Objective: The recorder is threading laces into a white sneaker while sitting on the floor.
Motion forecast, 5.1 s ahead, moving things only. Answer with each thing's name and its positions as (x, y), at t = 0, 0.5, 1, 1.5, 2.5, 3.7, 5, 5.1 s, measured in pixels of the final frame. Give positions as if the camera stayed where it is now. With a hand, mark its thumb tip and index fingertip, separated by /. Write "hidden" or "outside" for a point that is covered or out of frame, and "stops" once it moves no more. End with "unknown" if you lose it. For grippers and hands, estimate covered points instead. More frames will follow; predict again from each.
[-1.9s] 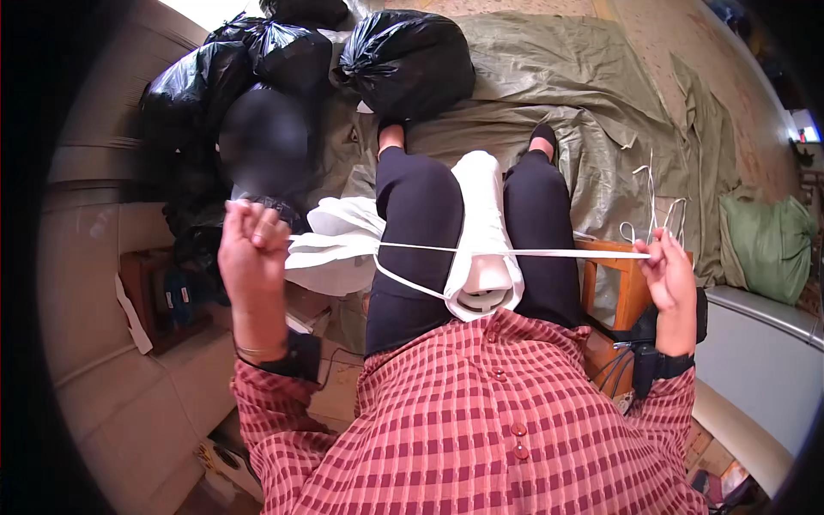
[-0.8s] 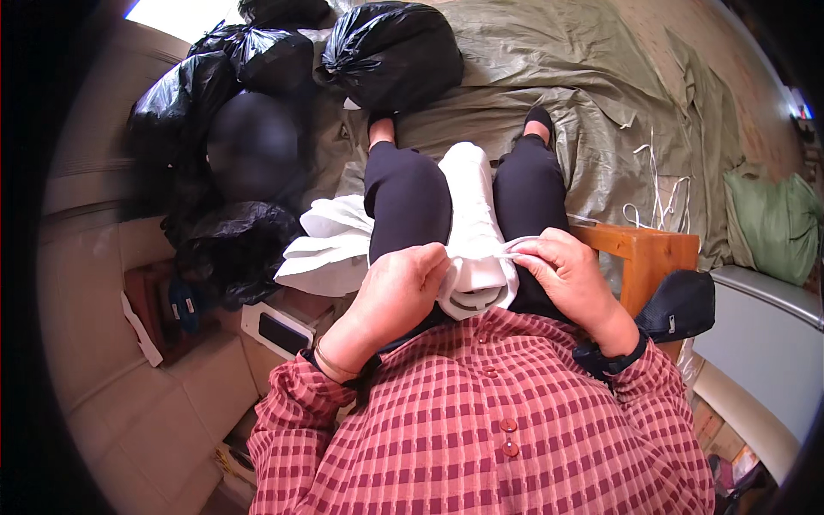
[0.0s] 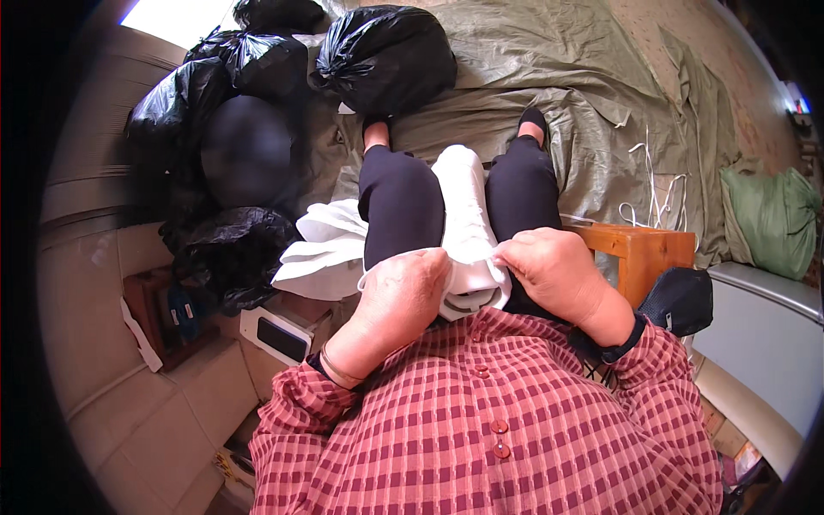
white sneaker upper: (467, 232) (466, 229) (468, 225) (461, 219) (449, 229) (467, 232) stops
white shoelace: (474, 256) (473, 249) (476, 237) (452, 236) outside (437, 292) (502, 278) (505, 280)
left hand: (441, 269)/(430, 273) (447, 279)/(443, 261) (450, 279)/(455, 261) (472, 267)/(471, 261) outside (441, 352)/(428, 352) (461, 298)/(483, 270) (466, 300)/(487, 270)
right hand: (505, 263)/(504, 255) (507, 273)/(506, 249) (493, 274)/(494, 268) (488, 261)/(475, 236) (462, 303)/(446, 268) (492, 256)/(492, 255) (554, 258)/(520, 282) (554, 259)/(518, 282)

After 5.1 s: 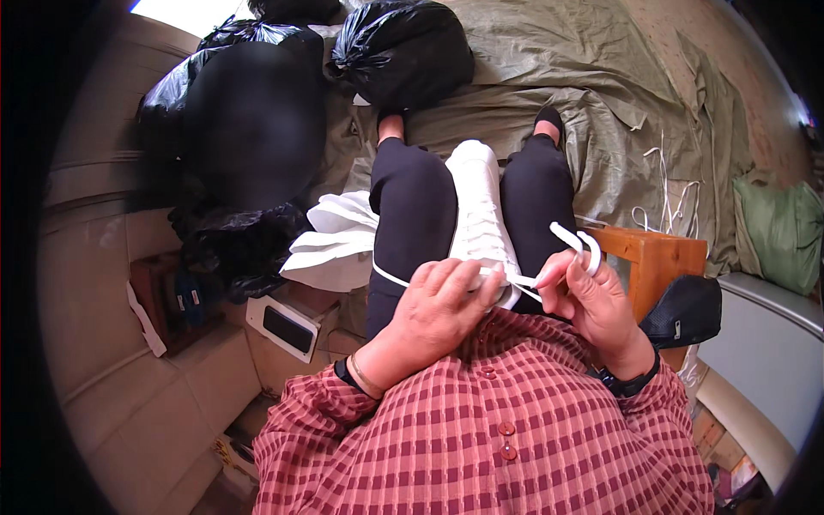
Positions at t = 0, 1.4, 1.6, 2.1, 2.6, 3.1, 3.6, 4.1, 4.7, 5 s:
white shoelace: (518, 279) (462, 294) (460, 297) (413, 296) (541, 252) (545, 243) (480, 258) (482, 263) stops
left hand: (477, 298)/(501, 269) (469, 358)/(468, 352) (462, 360)/(463, 351) (401, 327)/(414, 339) (519, 280)/(517, 257) (469, 260)/(480, 234) (254, 213)/(271, 215) (433, 291)/(437, 281) (439, 271)/(440, 268) (447, 268)/(440, 271)
right hand: (568, 261)/(532, 282) (494, 252)/(496, 255) (500, 252)/(500, 261) (489, 288)/(480, 255) (618, 206)/(587, 233) (695, 182)/(684, 181) (604, 219)/(595, 205) (529, 267)/(526, 260) (525, 266)/(524, 261) (520, 270)/(519, 265)

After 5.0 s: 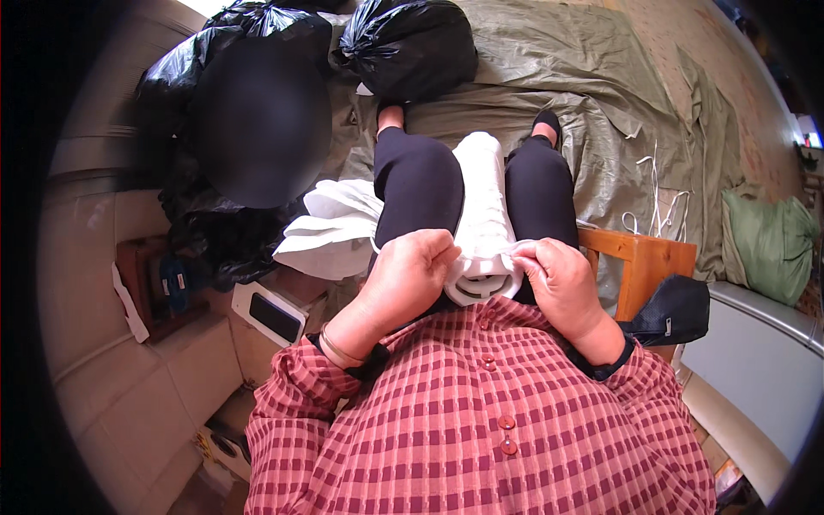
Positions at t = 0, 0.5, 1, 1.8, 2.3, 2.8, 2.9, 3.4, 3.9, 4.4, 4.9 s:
white shoelace: (485, 252) (494, 249) (488, 245) (504, 255) (500, 252) (474, 284) (473, 338) (546, 297) (511, 272) (515, 278) (530, 286)
left hand: (449, 254)/(442, 257) (457, 256)/(447, 259) (465, 265)/(454, 257) (464, 279)/(470, 267) (505, 251)/(496, 257) (431, 331)/(426, 342) (454, 469)/(444, 455) (706, 388)/(700, 369) (459, 241)/(451, 243) (534, 331)/(537, 326) (529, 340)/(519, 326)
right hand: (521, 260)/(521, 255) (515, 271)/(529, 246) (514, 271)/(515, 241) (517, 307)/(515, 307) (510, 253)/(506, 223) (508, 282)/(511, 214) (509, 275)/(513, 216) (515, 285)/(520, 264) (516, 271)/(502, 280) (506, 277)/(507, 261) (565, 317)/(567, 300)

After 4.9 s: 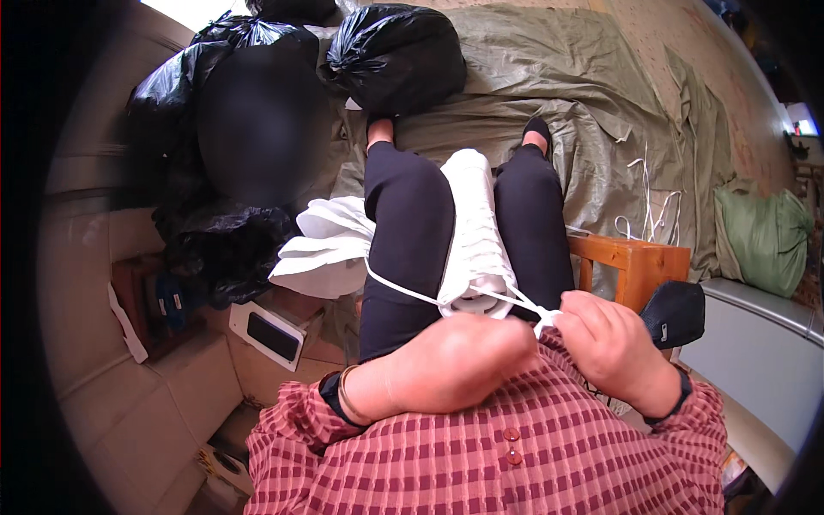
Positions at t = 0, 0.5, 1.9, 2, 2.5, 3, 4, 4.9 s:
white sneaker upper: (474, 234) (476, 230) (474, 235) (473, 235) (473, 233) (467, 233) (416, 221) hidden
white shoelace: (525, 305) (507, 316) (480, 271) (480, 271) (486, 262) (488, 247) hidden hidden
white sneaker upper: (319, 279) (319, 279) (319, 279) (319, 279) (319, 279) (319, 279) (457, 281) (470, 233)
left hand: (526, 359)/(516, 347) (466, 280)/(469, 267) (460, 264)/(449, 267) (461, 266)/(452, 271) (461, 283)/(461, 262) (411, 288)/(426, 264) (536, 339)/(516, 323) (449, 296)/(425, 302)
right hand: (561, 332)/(563, 317) (537, 321)/(536, 317) (489, 279)/(498, 262) (491, 283)/(498, 261) (508, 290)/(511, 273) (512, 292)/(513, 275) (442, 327)/(433, 280) (516, 300)/(519, 291)

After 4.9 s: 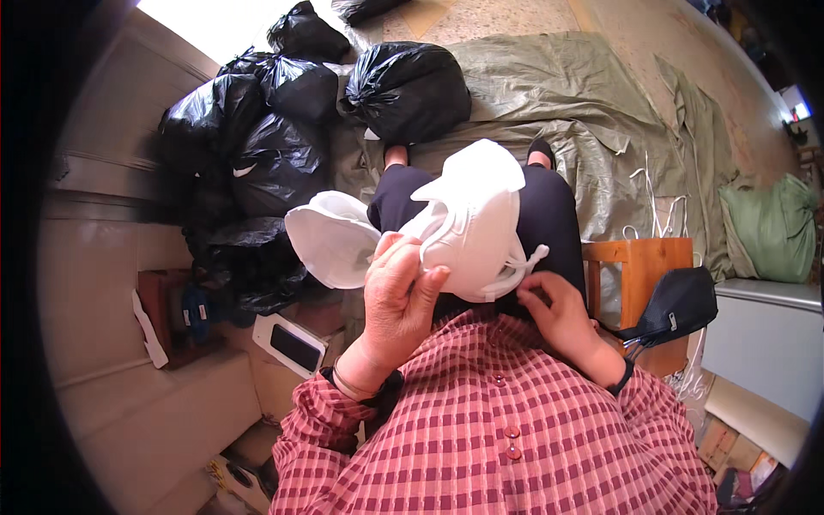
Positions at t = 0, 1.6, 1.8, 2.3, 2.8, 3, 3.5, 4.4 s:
white sneaker upper: (470, 221) (468, 231) (468, 229) (441, 244) (409, 297) (408, 288) (463, 199) (473, 236)
white shoelace: hidden hidden hidden (608, 228) (560, 249) (565, 240) (632, 198) (482, 186)
left hand: (453, 273)/(433, 278) (444, 289)/(437, 266) (445, 287)/(439, 264) (429, 300)/(415, 270) (427, 345)/(395, 312) (429, 340)/(400, 308) (429, 199)/(446, 208) (202, 242)/(215, 233)
right hand: (523, 294)/(525, 286) (499, 286)/(515, 236) (498, 292)/(513, 244) (556, 221)/(545, 224) (533, 267)/(530, 275) (540, 249)/(540, 252) (468, 226)/(465, 209) (723, 135)/(720, 133)

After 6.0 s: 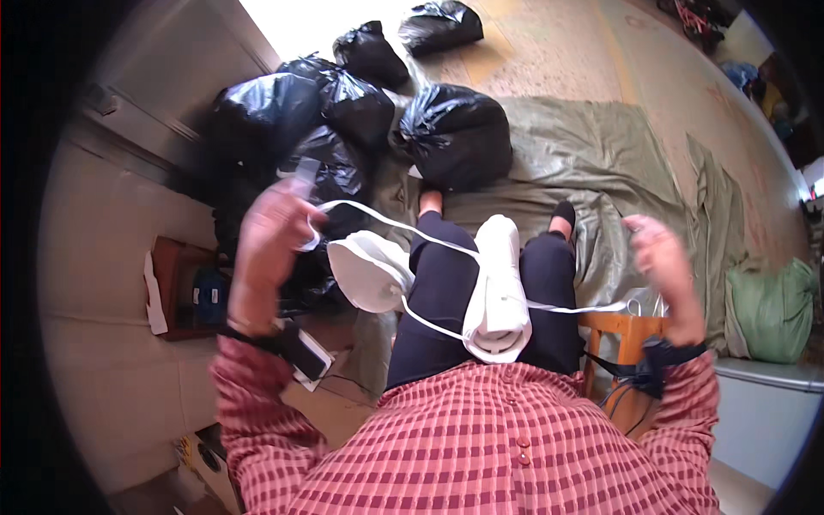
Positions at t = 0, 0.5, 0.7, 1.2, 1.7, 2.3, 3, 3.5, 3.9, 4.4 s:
white shoelace: (489, 273) (494, 267) (501, 248) (501, 249) (499, 249) (500, 249) (506, 250) (508, 248) (508, 247) (506, 279)
left hand: (295, 197)/(303, 186) (472, 299)/(473, 291) (472, 289)/(475, 274) (467, 289)/(469, 285) (474, 280)/(472, 285) (479, 287)/(479, 285) (489, 314)/(486, 290) (514, 293)/(506, 280) (508, 286)/(504, 277) (510, 396)/(502, 382)
right hand: (639, 243)/(628, 220) (560, 280)/(557, 268) (548, 280)/(547, 274) (533, 283)/(527, 274) (533, 280)/(526, 272) (527, 284)/(526, 275) (523, 316)/(535, 284) (530, 292)/(532, 279) (529, 288)/(526, 279) (513, 304)/(510, 291)

